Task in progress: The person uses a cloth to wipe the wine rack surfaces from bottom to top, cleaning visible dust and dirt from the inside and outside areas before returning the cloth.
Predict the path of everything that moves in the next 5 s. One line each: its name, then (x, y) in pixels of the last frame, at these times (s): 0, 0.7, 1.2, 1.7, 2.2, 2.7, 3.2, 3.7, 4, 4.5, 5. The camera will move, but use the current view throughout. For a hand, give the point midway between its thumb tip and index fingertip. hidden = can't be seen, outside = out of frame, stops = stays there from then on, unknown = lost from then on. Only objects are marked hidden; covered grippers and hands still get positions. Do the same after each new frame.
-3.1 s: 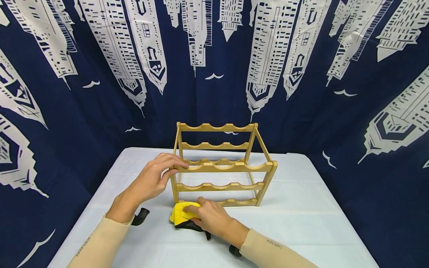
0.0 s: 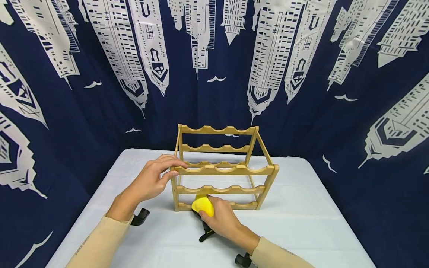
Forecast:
yellow and black cloth: (203, 210) (183, 210) (186, 211) (178, 200) (189, 198) (221, 194) (247, 194) (253, 191) (246, 195) (220, 193) (202, 189)
right hand: (206, 208) (183, 207) (191, 207) (181, 199) (196, 196) (228, 190) (256, 191) (263, 188) (252, 189) (225, 188) (209, 187)

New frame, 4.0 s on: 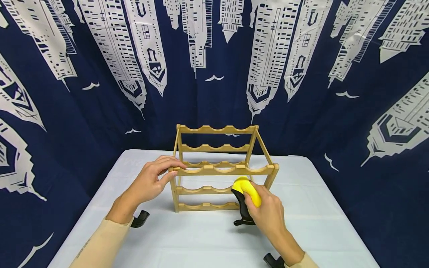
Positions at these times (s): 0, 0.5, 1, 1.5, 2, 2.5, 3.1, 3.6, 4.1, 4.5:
yellow and black cloth: (245, 195) (219, 193) (201, 190) (183, 193) (184, 193) (192, 189) (184, 180) (214, 179) (256, 178) (263, 168)
right hand: (252, 189) (224, 188) (208, 187) (187, 189) (188, 185) (197, 183) (192, 176) (222, 176) (264, 172) (272, 163)

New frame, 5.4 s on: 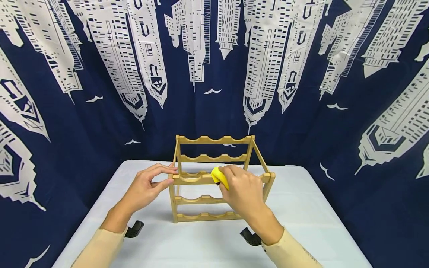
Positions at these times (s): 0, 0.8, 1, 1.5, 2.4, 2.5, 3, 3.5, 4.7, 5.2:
yellow and black cloth: (219, 177) (188, 178) (182, 177) (206, 177) (271, 183) (273, 183) (286, 181) (287, 185) (261, 201) (232, 205)
wooden wine rack: (219, 177) (219, 177) (219, 177) (219, 177) (218, 177) (218, 177) (218, 177) (219, 177) (200, 174) (197, 172)
left hand: (180, 178) (179, 177) (179, 177) (180, 175) (212, 177) (215, 177) (247, 176) (268, 177) (230, 181) (223, 182)
right hand: (227, 175) (193, 175) (186, 174) (208, 169) (276, 173) (278, 170) (295, 168) (298, 173) (270, 190) (239, 197)

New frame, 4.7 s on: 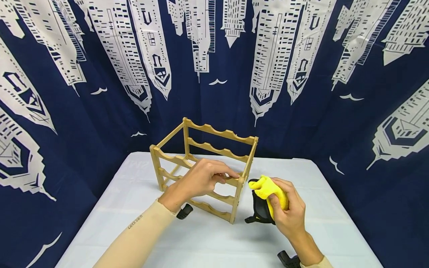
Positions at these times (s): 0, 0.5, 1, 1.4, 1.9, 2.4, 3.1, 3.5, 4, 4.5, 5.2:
yellow and black cloth: (267, 197) (237, 200) (236, 224) (235, 228) (242, 230) (258, 216) (262, 203) (262, 203) (249, 202) (226, 206) (177, 201)
left hand: (234, 176) (227, 177) (226, 177) (227, 178) (239, 184) (237, 184) (210, 192) (198, 191) (182, 184) (170, 180) (167, 177)
right hand: (276, 186) (244, 192) (237, 216) (237, 222) (239, 222) (258, 208) (266, 196) (269, 195) (255, 195) (230, 202) (181, 194)

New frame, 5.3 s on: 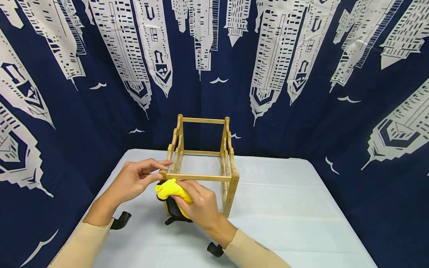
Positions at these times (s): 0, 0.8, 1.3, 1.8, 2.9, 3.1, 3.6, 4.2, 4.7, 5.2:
yellow and black cloth: (174, 199) (176, 217) (193, 218) (212, 219) (176, 179) (167, 180) (194, 183) (244, 187) (242, 205) (240, 225)
right hand: (179, 191) (181, 213) (202, 214) (225, 215) (184, 179) (175, 179) (203, 184) (250, 181) (248, 198) (242, 217)

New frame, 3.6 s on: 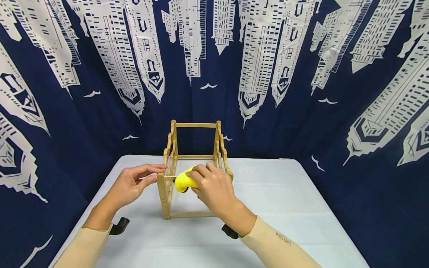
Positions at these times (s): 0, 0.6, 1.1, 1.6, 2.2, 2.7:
yellow and black cloth: (186, 181) (232, 182) (232, 201) (232, 221) (241, 218) (283, 196)
right hand: (195, 181) (238, 177) (238, 194) (233, 214) (240, 209) (287, 189)

